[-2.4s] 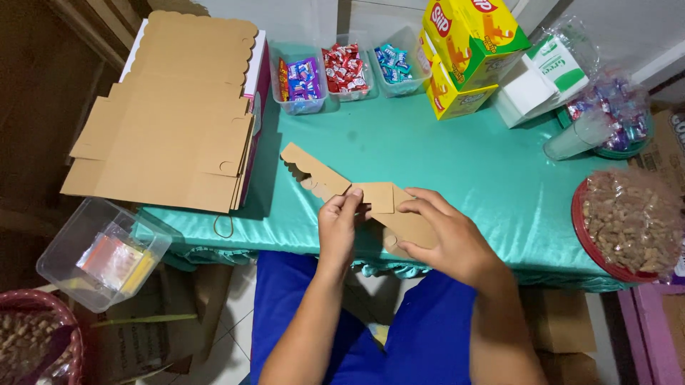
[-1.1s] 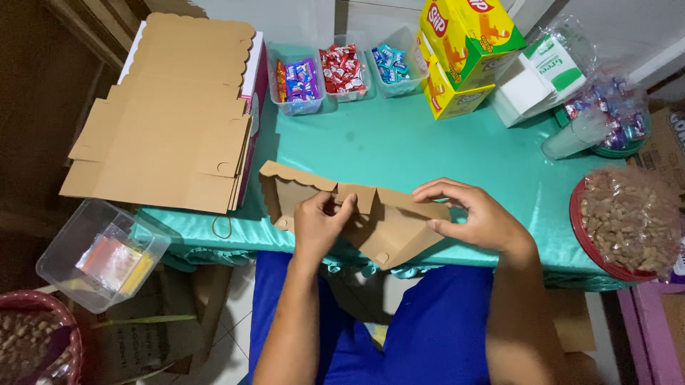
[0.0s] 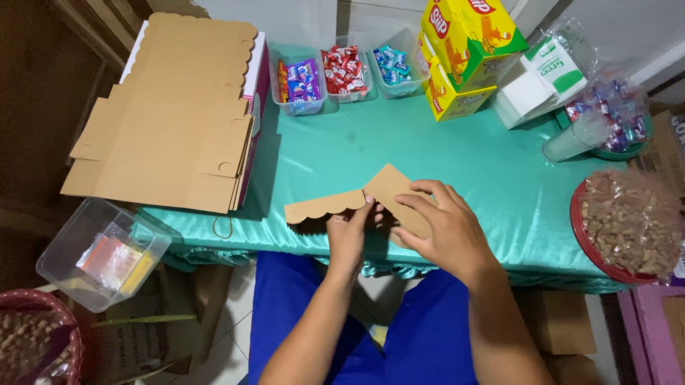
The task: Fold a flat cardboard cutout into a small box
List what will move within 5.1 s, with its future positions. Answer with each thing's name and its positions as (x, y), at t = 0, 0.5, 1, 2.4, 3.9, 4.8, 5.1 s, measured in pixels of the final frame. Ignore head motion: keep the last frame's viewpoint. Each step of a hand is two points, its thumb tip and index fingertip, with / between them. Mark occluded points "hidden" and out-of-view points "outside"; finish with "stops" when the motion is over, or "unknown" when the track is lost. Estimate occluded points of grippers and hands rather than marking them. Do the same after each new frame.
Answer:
right hand: (400, 230)/(396, 201) (383, 208)/(381, 189) (377, 199)/(377, 191) (386, 193)/(389, 194) (384, 198)/(389, 202) (378, 199)/(384, 197) (384, 202)/(388, 201)

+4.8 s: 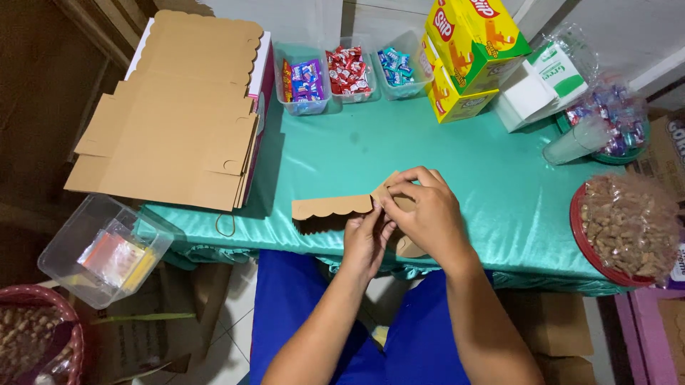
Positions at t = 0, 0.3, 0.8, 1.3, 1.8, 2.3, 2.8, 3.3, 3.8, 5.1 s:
small brown cardboard folding box: (370, 207) (370, 208) (368, 207) (367, 207) (368, 206) (361, 207) (355, 204) (356, 206) (393, 194) (405, 169)
left hand: (378, 202)/(380, 204) (379, 202)/(382, 204) (376, 205)/(379, 207) (377, 205)/(374, 210) (379, 202)/(376, 207) (373, 204)/(375, 211) (367, 207)/(371, 212) (368, 203)/(372, 204) (387, 209)/(388, 197) (362, 176)/(357, 182)
right hand: (383, 199)/(389, 198) (389, 203)/(393, 201) (382, 204)/(384, 202) (381, 206)/(378, 202) (381, 230)/(389, 215) (377, 229)/(382, 217) (371, 228)/(376, 210) (371, 228)/(377, 208) (401, 208)/(413, 187) (439, 185)/(437, 184)

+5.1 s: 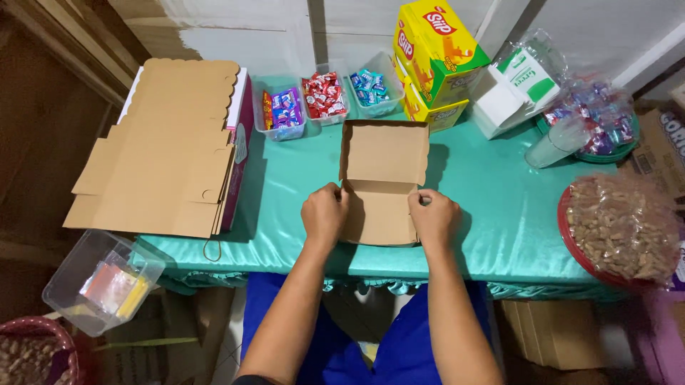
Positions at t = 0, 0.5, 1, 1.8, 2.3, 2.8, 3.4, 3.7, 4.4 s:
small brown cardboard folding box: (383, 184) (379, 180) (381, 179) (379, 210) (380, 208) (378, 209) (377, 205) stops
left hand: (342, 194)/(338, 200) (345, 189)/(330, 196) (339, 158)/(338, 145) (335, 210)/(344, 188) (347, 239)/(336, 210) (348, 242)/(340, 205) (354, 236)/(340, 210) (368, 229)/(338, 194) (369, 234)/(342, 197)
right hand: (418, 196)/(417, 195) (412, 189)/(419, 187) (422, 164)/(427, 154) (423, 211)/(421, 193) (412, 247)/(425, 205) (412, 249)/(420, 208) (410, 229)/(421, 209) (407, 216)/(421, 193) (401, 218)/(412, 198)

